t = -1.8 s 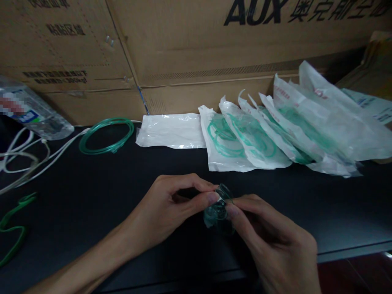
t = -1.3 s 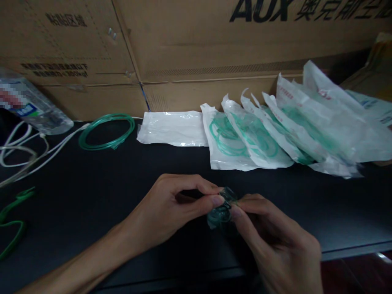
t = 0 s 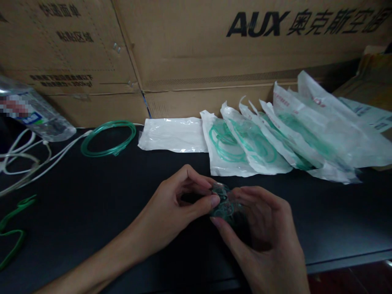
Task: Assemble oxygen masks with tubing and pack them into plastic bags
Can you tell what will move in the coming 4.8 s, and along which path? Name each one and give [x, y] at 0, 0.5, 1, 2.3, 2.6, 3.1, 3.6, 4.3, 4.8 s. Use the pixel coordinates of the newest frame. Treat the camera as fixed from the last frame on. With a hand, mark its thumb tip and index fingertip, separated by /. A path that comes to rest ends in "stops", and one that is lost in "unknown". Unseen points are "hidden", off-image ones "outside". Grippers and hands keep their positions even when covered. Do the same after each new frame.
clear green oxygen mask with metal nose clip: [224, 204] [225, 204] [224, 201] [222, 209] [223, 209] [218, 212] [224, 206] [225, 212] [227, 200]
left hand: [220, 199]/[211, 191] [218, 201]/[212, 191] [216, 200]/[210, 200] [215, 213]/[227, 199] [217, 214]/[226, 198] [218, 222]/[224, 203] [219, 213]/[231, 200] [212, 199]/[229, 197] [224, 207]/[230, 186]
right hand: [220, 216]/[239, 189] [220, 211]/[222, 195] [227, 215]/[220, 199] [226, 217]/[218, 215] [225, 214]/[217, 209] [227, 218]/[219, 219] [229, 216]/[221, 210] [228, 214]/[226, 200] [224, 214]/[232, 204]

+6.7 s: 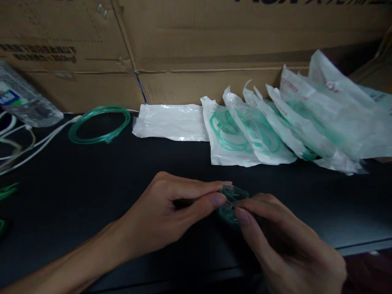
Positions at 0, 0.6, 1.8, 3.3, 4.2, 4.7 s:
clear green oxygen mask with metal nose clip: [231, 203] [230, 206] [229, 196] [227, 190] [224, 211] [224, 215]
left hand: [221, 203]/[241, 190] [222, 207]/[245, 196] [221, 186]/[229, 185] [221, 188]/[226, 193] [224, 192]/[229, 193] [227, 198]/[233, 197]
right hand: [236, 212]/[233, 214] [234, 214]/[232, 217] [221, 203]/[236, 191] [227, 202]/[222, 193] [231, 203]/[231, 221] [233, 210]/[231, 221]

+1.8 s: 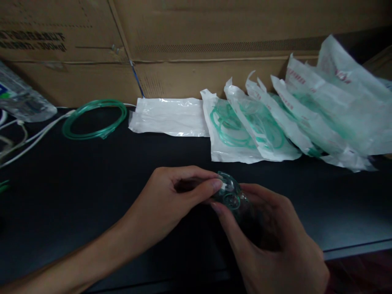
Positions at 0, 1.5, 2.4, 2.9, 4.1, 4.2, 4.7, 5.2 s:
clear green oxygen mask with metal nose clip: [230, 194] [228, 188] [225, 210] [225, 215] stops
left hand: [222, 184]/[231, 183] [222, 186]/[227, 191] [225, 191]/[230, 192] [228, 197]/[234, 196] [228, 196]/[236, 195] [227, 195]/[235, 195] [226, 195]/[236, 192] [227, 195]/[233, 191]
right hand: [221, 202]/[238, 189] [228, 201]/[223, 191] [232, 201]/[233, 221] [234, 209]/[233, 221] [235, 220]/[229, 231] [237, 219]/[230, 227] [238, 221]/[227, 220] [236, 217]/[231, 224]

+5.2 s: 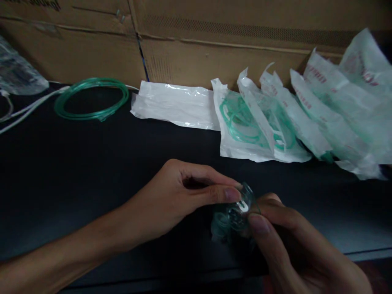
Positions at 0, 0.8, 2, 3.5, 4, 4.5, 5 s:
clear green oxygen mask with metal nose clip: [235, 215] [235, 220] [233, 208] [237, 205] [228, 214] [227, 200] [226, 195]
left hand: [241, 193]/[247, 189] [241, 202]/[249, 198] [239, 215]/[247, 198] [245, 196]/[261, 186] [243, 207]/[238, 196] [247, 232]/[248, 199] [247, 225]/[244, 192]
right hand: [248, 217]/[246, 225] [242, 223]/[241, 230] [239, 224]/[232, 227] [242, 224]/[238, 215] [231, 226]/[253, 206] [240, 218]/[259, 213] [244, 211]/[257, 215]

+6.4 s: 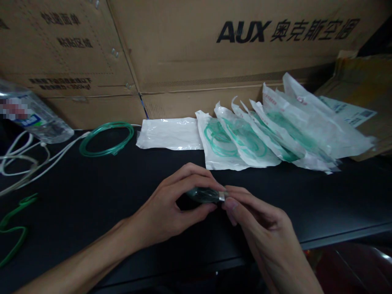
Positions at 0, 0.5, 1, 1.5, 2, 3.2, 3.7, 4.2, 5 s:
clear green oxygen mask with metal nose clip: [207, 195] [208, 188] [205, 190] [205, 192] [208, 190] [208, 202] [207, 198] [207, 205] [208, 203]
left hand: [213, 206]/[224, 195] [214, 200]/[213, 177] [209, 202]/[209, 189] [206, 201]/[212, 191] [206, 197]/[216, 181] [220, 215]/[224, 192] [217, 206]/[223, 181] [219, 211]/[227, 196] [217, 212]/[227, 199]
right hand: [225, 201]/[223, 199] [225, 203]/[220, 198] [222, 204]/[215, 204] [221, 204]/[215, 199] [222, 201]/[216, 198] [224, 206]/[220, 193] [223, 208]/[212, 201] [221, 210]/[213, 198] [221, 209]/[215, 195]

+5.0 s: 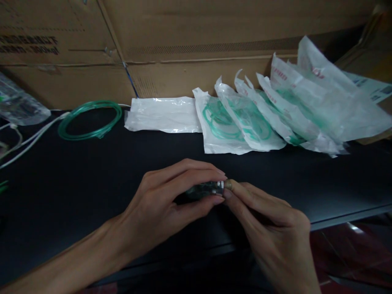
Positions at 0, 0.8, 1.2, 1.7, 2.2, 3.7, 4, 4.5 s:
clear green oxygen mask with metal nose clip: [206, 189] [208, 182] [215, 168] [215, 166] [213, 165] [217, 174] [217, 185] [214, 196]
left hand: [217, 198]/[230, 184] [214, 194]/[224, 183] [210, 180]/[208, 173] [207, 183]/[208, 178] [210, 185]/[214, 181] [211, 176]/[211, 165] [211, 179]/[211, 171] [210, 184]/[221, 174]
right hand: [221, 195]/[216, 181] [220, 188]/[215, 174] [220, 186]/[221, 171] [217, 190]/[215, 178] [219, 179]/[222, 166] [222, 185]/[216, 182] [223, 189]/[215, 188] [221, 193]/[217, 189]

